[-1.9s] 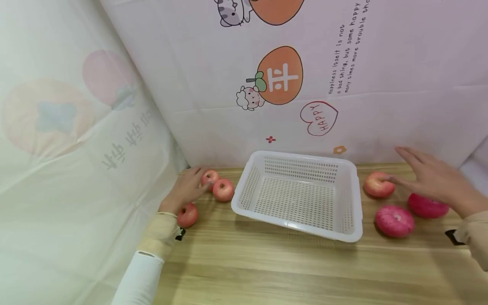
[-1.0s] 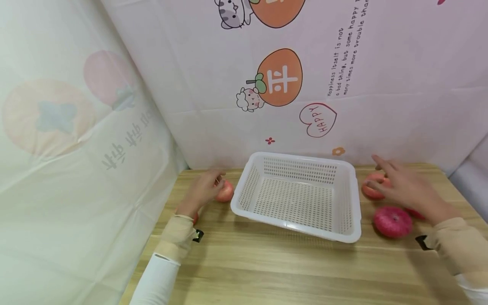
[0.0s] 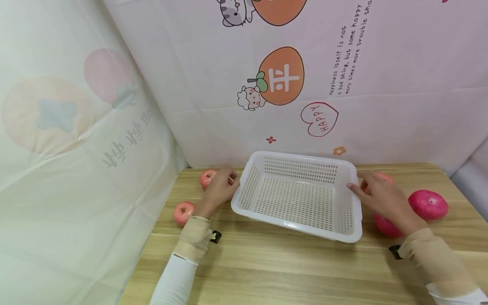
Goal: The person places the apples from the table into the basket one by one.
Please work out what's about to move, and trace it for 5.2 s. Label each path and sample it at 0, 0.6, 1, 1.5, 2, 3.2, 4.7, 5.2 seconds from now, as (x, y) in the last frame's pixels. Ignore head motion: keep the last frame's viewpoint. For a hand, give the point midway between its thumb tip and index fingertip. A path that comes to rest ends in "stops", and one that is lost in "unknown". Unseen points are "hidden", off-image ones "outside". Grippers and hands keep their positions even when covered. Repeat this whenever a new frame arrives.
left hand: (242, 179) (250, 180) (251, 180) (250, 181) (250, 185) (250, 188) stops
right hand: (356, 181) (354, 182) (353, 182) (353, 180) (354, 177) (352, 174) (375, 173) (375, 178)

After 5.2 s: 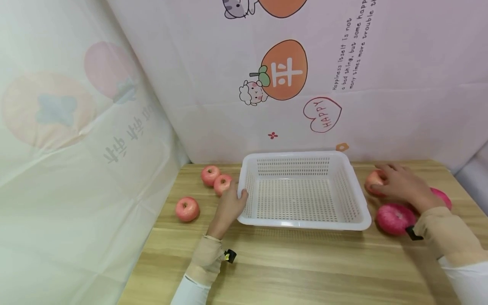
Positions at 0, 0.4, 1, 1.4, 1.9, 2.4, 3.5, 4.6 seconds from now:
red apple: (379, 182) (378, 183) (378, 183) (378, 183) (378, 182) (378, 180) (377, 173) (373, 166)
right hand: (378, 176) (377, 177) (376, 180) (375, 180) (375, 180) (374, 177) (375, 172) (370, 164)

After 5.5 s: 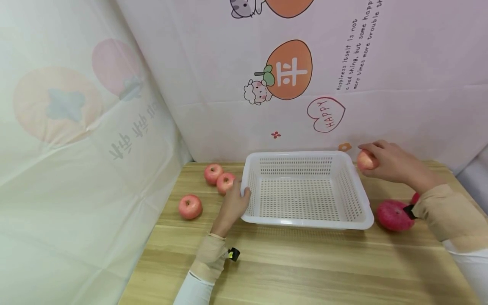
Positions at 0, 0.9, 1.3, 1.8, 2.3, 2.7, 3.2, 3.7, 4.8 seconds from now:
red apple: (369, 160) (356, 159) (350, 160) (344, 162) (338, 162) (332, 163) (325, 164) (318, 165) (308, 168)
right hand: (367, 159) (352, 159) (346, 161) (340, 162) (334, 163) (329, 164) (322, 165) (316, 165) (305, 170)

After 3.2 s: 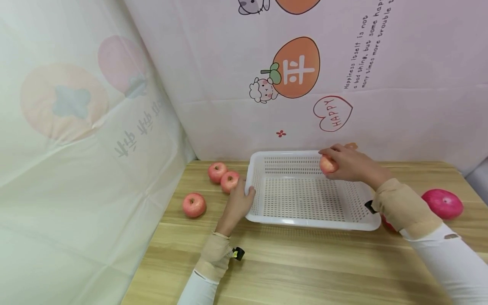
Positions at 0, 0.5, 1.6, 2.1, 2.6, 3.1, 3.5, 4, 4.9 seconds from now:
red apple: (331, 164) (324, 165) (314, 168) (308, 170) (301, 172) (296, 172) (292, 173) (286, 173) (282, 173)
right hand: (328, 165) (321, 165) (311, 169) (305, 171) (298, 173) (293, 173) (289, 173) (284, 173) (280, 174)

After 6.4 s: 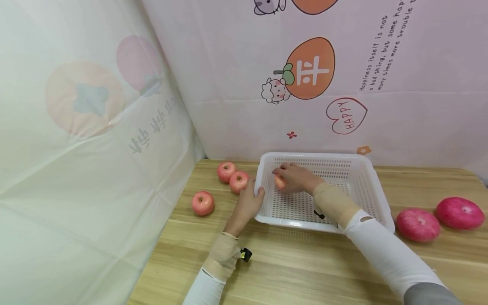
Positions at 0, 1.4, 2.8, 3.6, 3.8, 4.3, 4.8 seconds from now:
right hand: (281, 180) (281, 181) (288, 176) (297, 177) (299, 179) (308, 179) (319, 180)

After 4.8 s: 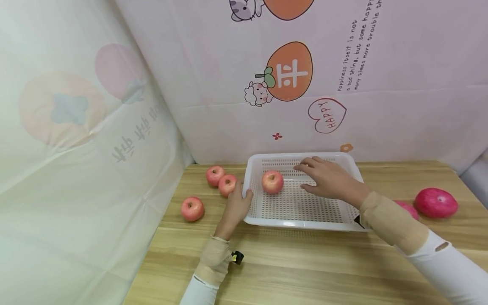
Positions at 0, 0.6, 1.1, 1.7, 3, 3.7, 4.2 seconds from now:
right hand: (304, 179) (318, 182) (330, 183) (344, 185) (383, 202) (393, 212) (395, 217)

